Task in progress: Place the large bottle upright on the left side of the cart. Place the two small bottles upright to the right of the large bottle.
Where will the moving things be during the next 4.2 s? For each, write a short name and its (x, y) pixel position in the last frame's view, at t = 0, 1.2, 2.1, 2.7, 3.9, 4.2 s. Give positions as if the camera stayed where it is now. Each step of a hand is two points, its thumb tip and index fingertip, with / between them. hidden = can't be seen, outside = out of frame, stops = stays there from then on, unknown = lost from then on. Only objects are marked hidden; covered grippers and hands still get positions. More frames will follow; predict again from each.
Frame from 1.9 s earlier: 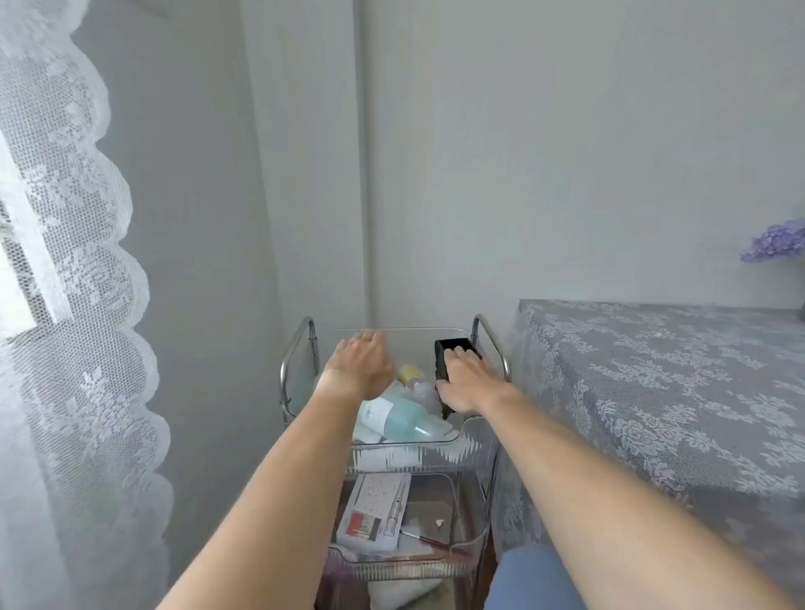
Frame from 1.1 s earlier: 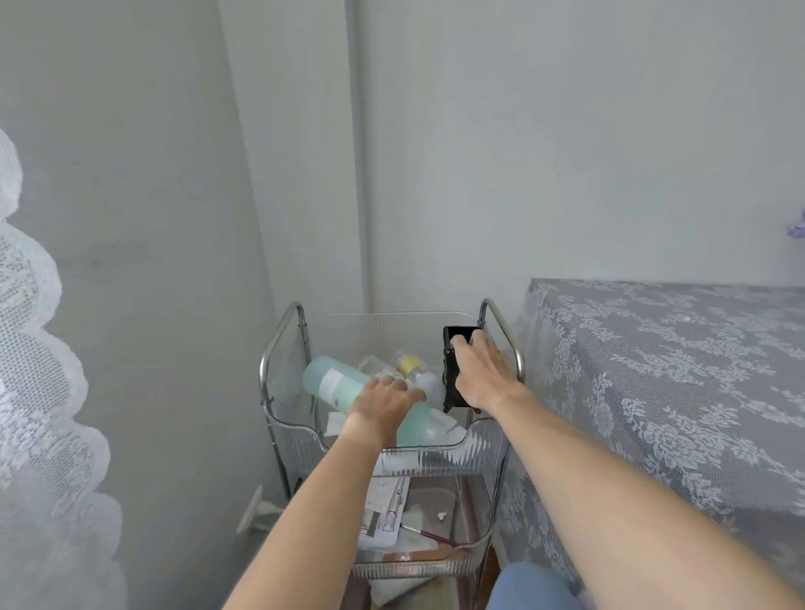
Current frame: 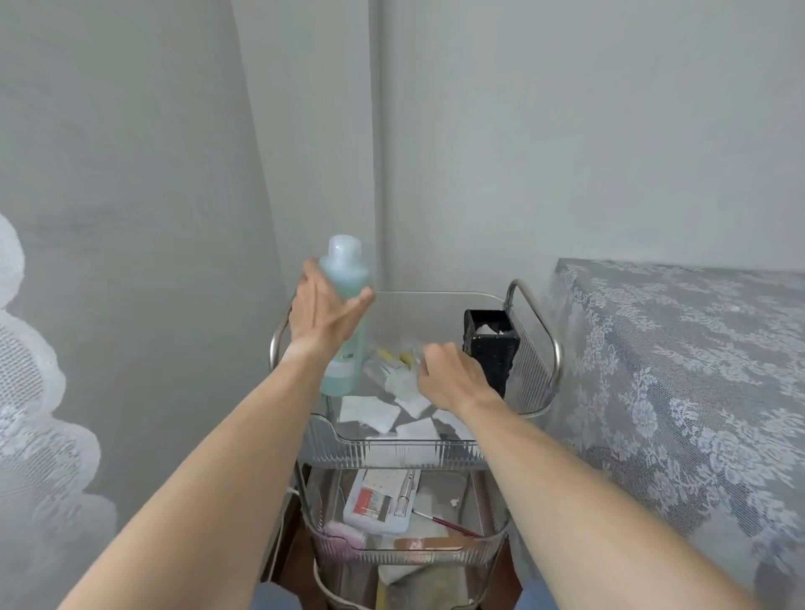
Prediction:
large bottle of blue liquid: (343, 319) (341, 282) stops
small clear bottle: (380, 372) hidden (385, 327) (382, 319) (383, 312) (383, 312)
small bottle with yellow label: (407, 366) hidden (408, 341) (408, 325) (404, 317) (405, 310)
left hand: (370, 289)/(326, 271) (388, 366)/(398, 333) (375, 344)/(394, 335) (368, 347)/(390, 332) (375, 373)/(358, 352) (367, 378)/(362, 347)
right hand: (433, 363)/(432, 376) (397, 356)/(413, 338) (426, 371)/(431, 346) (428, 343)/(420, 322) (420, 360)/(416, 300) (420, 337)/(416, 305)

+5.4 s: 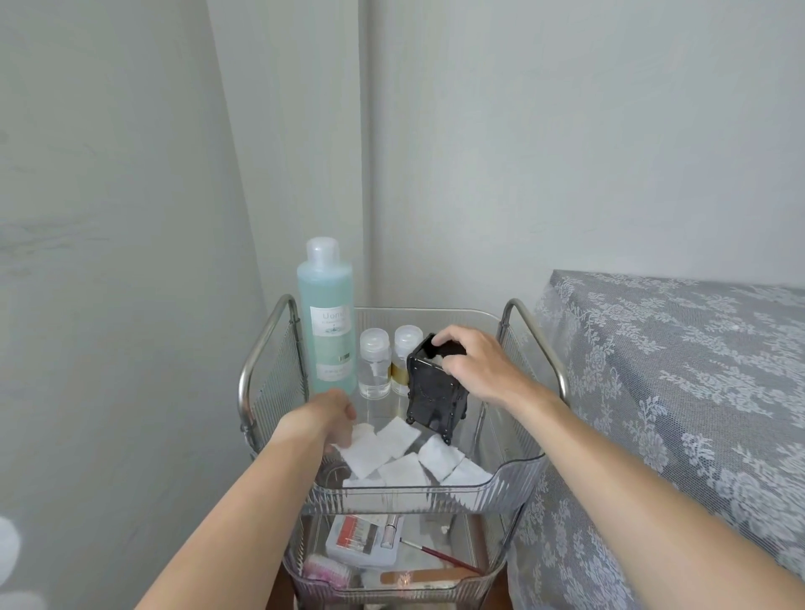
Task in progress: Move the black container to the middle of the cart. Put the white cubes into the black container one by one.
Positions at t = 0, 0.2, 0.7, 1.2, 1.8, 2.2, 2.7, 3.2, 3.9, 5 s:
white cotton pad: (357, 435) (358, 433) (355, 419) (391, 339) (438, 346) (439, 346) (446, 359) hidden hidden hidden
white cotton pad: (365, 455) (365, 455) (353, 448) (383, 448) (383, 448) (383, 448) (383, 448) (383, 448) (376, 453) (439, 351)
left hand: (340, 437)/(351, 418) (338, 439)/(356, 420) (344, 405)/(357, 400) (372, 324)/(382, 317) (421, 334)/(426, 330) (425, 348)/(423, 327) (443, 355)/(426, 350) (439, 325)/(428, 338) (372, 454)/(367, 430) (430, 334)/(432, 338)
right hand: (443, 361)/(431, 344) (432, 366)/(426, 355) (436, 362)/(429, 337) (456, 342)/(451, 330) (447, 354)/(452, 365) (449, 352)/(455, 353) (447, 360)/(447, 342) (458, 360)/(453, 343) (447, 350)/(443, 349) (450, 350)/(456, 363)

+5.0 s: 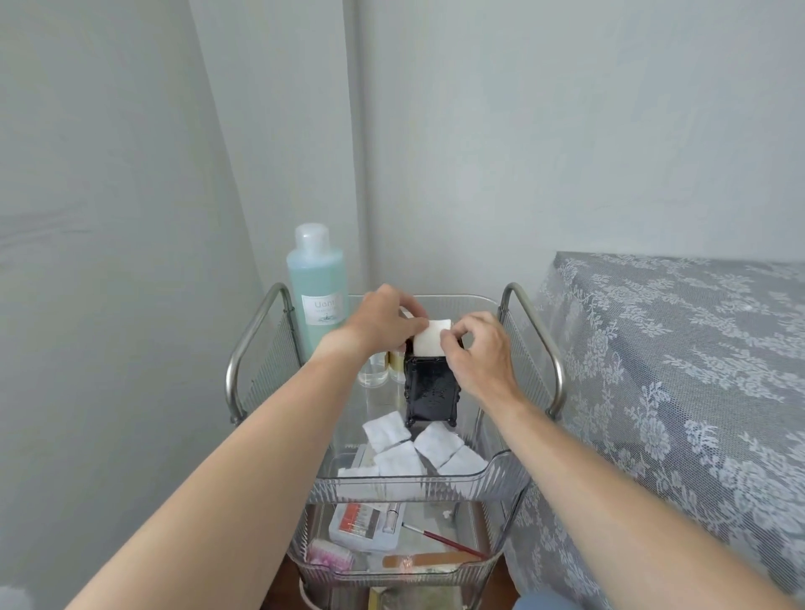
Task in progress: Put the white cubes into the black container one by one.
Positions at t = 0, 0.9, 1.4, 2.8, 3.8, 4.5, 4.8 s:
black container: (431, 382) (425, 378) (428, 373) (418, 378) (417, 375) stops
white cotton pad: (386, 431) (386, 431) (386, 431) (420, 332) (415, 341) stops
left hand: (423, 320)/(425, 324) (412, 337)/(412, 334) (371, 375)/(379, 383) (401, 310)/(415, 318) (395, 335)/(396, 320) (425, 324)/(389, 347) (377, 398)/(378, 414)
right hand: (444, 336)/(450, 349) (435, 331)/(444, 309) (441, 327)/(436, 327) (441, 330)/(447, 341) (413, 352)/(431, 331) (411, 354)/(425, 332) (415, 350)/(432, 332)

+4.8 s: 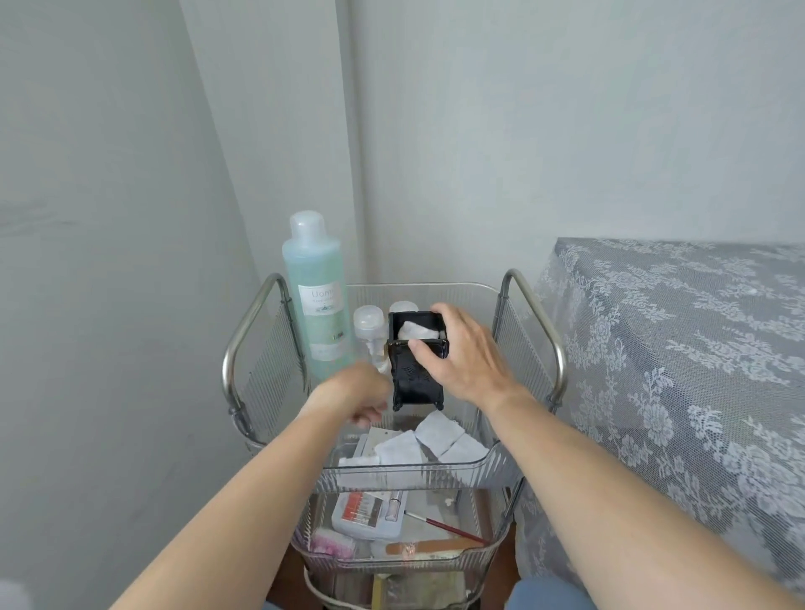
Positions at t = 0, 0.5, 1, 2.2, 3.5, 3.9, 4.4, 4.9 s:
black container: (416, 362) (417, 356) (417, 371) (420, 361) (417, 346) (419, 368) (420, 366) (420, 360)
white cotton pad: (439, 431) (451, 417) (416, 330) (421, 330) (413, 327) hidden hidden hidden
white cotton pad: (464, 454) (464, 454) (464, 454) (464, 454) (443, 425) (418, 344) (417, 321) (419, 328)
left hand: (376, 389)/(377, 405) (442, 434)/(433, 420) (412, 327)/(408, 310) (405, 326)/(392, 307) (425, 401)/(441, 401) (404, 319)/(424, 314) (402, 303)/(408, 296) (402, 330)/(394, 305)
right hand: (413, 340)/(431, 321) (421, 333)/(432, 316) (434, 324)/(441, 336) (436, 322)/(440, 316) (442, 314)/(441, 307) (431, 334)/(436, 339) (429, 309)/(431, 323) (429, 330)/(441, 306)

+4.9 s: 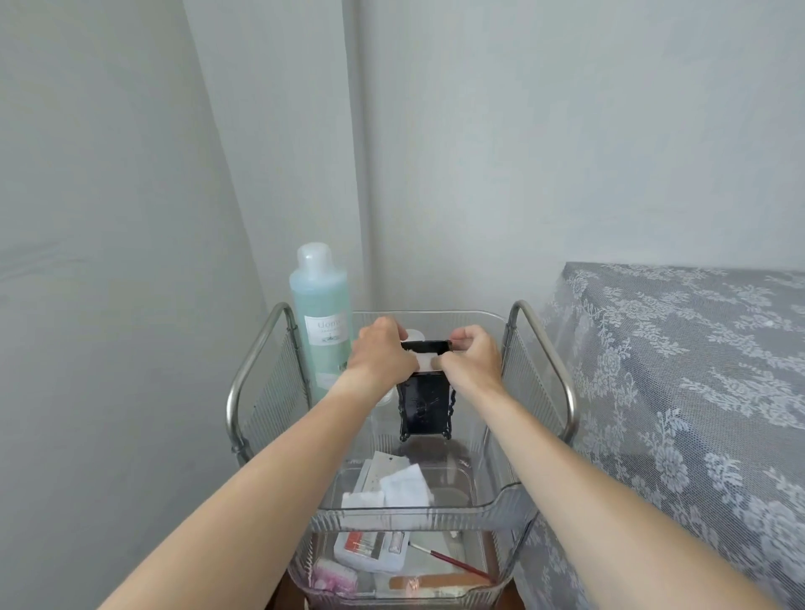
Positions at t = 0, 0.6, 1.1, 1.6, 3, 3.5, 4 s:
black container: (426, 394) (430, 394) (426, 402) (427, 412) (426, 401) (426, 396) (422, 395)
white cotton pad: (405, 487) (405, 487) (417, 489) (416, 373) (427, 361) (427, 364) (411, 361)
white cotton pad: hidden hidden hidden (422, 405) (439, 493) stops
left hand: (408, 363)/(400, 336) (391, 366)/(391, 389) (407, 485)/(404, 479) (402, 367)/(407, 364) (404, 342)/(429, 346) (405, 351)/(415, 342) (385, 376)/(388, 391)
right hand: (436, 363)/(448, 339) (432, 350)/(435, 342) (435, 348)/(432, 343) (444, 338)/(439, 348) (438, 347)/(446, 363) (442, 363)/(442, 334) (420, 351)/(414, 334)

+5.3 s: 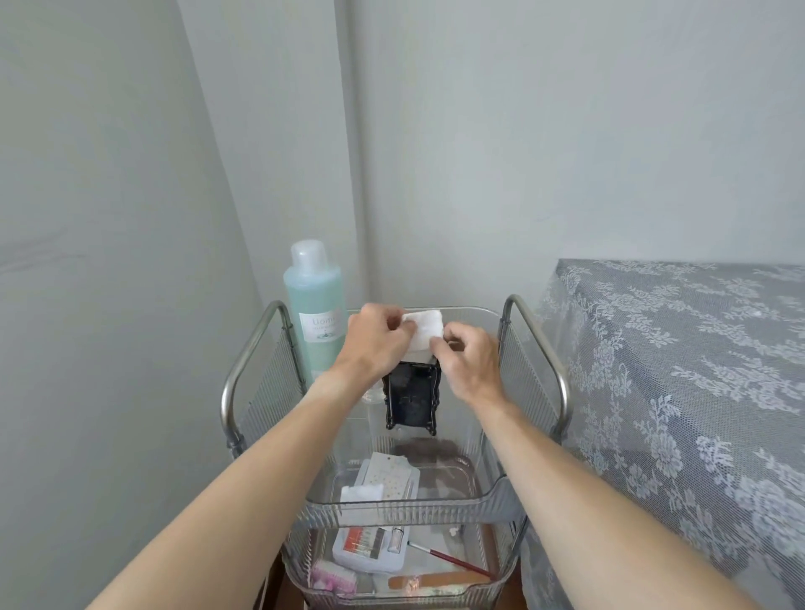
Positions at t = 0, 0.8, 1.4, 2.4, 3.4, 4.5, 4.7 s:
white cotton pad: (423, 330) (416, 338) (417, 353) (409, 350) hidden hidden hidden
white cotton pad: (361, 499) (361, 499) (361, 499) (370, 494) (411, 320) (412, 335) (415, 313)
left hand: (407, 321)/(399, 342) (394, 312)/(401, 319) (403, 346)/(395, 333) (380, 496)/(382, 469) (395, 332)/(412, 321) (378, 330)/(407, 328) (388, 330)/(407, 327)
right hand: (433, 339)/(449, 359) (430, 340)/(436, 357) (429, 351)/(425, 340) (425, 341)/(423, 331) (430, 328)/(433, 340) (434, 326)/(432, 340) (425, 331)/(429, 347)

